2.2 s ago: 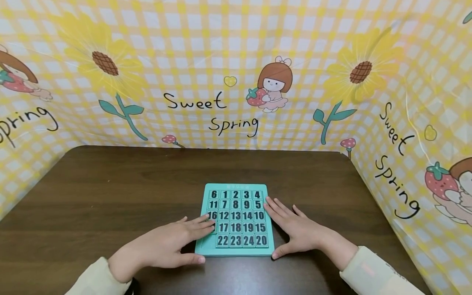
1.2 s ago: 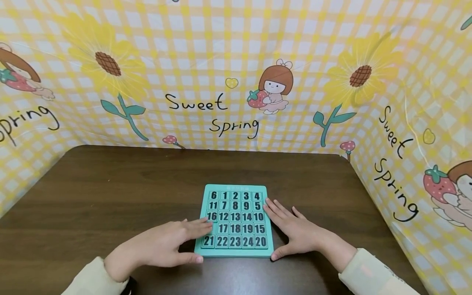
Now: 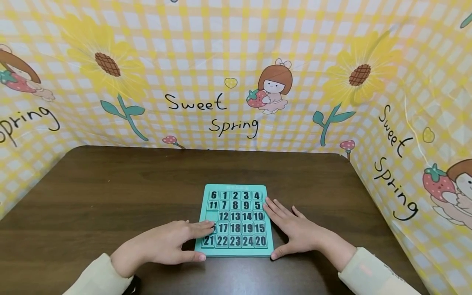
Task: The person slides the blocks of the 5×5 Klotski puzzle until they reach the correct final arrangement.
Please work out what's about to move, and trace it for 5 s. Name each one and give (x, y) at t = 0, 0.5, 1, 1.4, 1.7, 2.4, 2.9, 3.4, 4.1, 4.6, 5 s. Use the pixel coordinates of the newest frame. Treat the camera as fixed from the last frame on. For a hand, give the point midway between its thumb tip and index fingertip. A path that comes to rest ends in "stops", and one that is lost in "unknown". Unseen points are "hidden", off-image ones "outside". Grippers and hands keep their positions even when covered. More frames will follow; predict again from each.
number 11 tile: (213, 205) (212, 206) (213, 205) (212, 216) stops
number 6 tile: (214, 195) (214, 195) (214, 195) (214, 195) (214, 195) (214, 195) (213, 205) (213, 205) (213, 205) (213, 205) hidden
number 1 tile: (225, 195) (225, 195) (225, 195) (225, 195) (225, 195) (225, 195) (225, 195) (225, 195) (222, 195) (214, 195) (215, 193)
left hand: (203, 241) (204, 223) (206, 219) (205, 229) (203, 228) (209, 207) (208, 216) (212, 217) (217, 211) (211, 210) (226, 211)

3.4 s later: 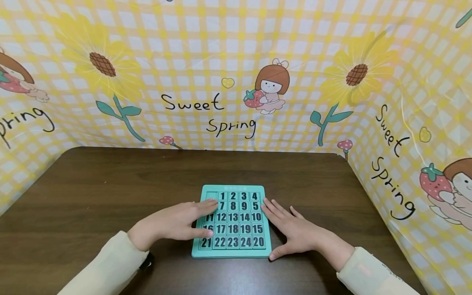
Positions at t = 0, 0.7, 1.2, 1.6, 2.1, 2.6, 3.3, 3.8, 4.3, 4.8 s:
number 1 tile: (222, 196) (219, 196) (212, 196) stops
number 2 tile: (233, 196) (233, 196) (233, 196) (233, 196) (232, 195) (222, 195) stops
number 3 tile: (244, 196) (244, 196) (244, 196) (244, 196) (244, 196) (244, 196) (244, 196) (243, 196) (233, 195) (233, 195)
left hand: (210, 218) (214, 212) (209, 211) (223, 212) (228, 212) (216, 211) (232, 214) (235, 213) (223, 212) (238, 211)

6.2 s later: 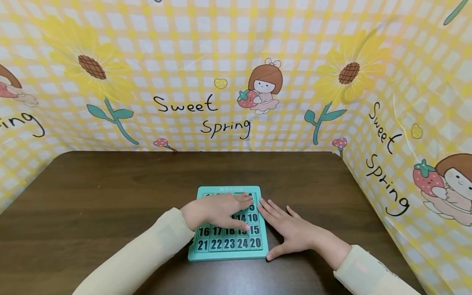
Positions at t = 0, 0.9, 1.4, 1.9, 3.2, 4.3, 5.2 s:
number 4 tile: (249, 197) (240, 196) stops
number 5 tile: (251, 207) (251, 207) (251, 203) (251, 198) stops
number 10 tile: (252, 218) (252, 218) (252, 218) (252, 218) (252, 207) stops
number 15 tile: (254, 230) (254, 230) (254, 230) (254, 230) (254, 230) (253, 225) (252, 217)
left hand: (244, 212) (239, 223) (243, 219) (243, 214) (242, 221) (242, 240) (242, 243)

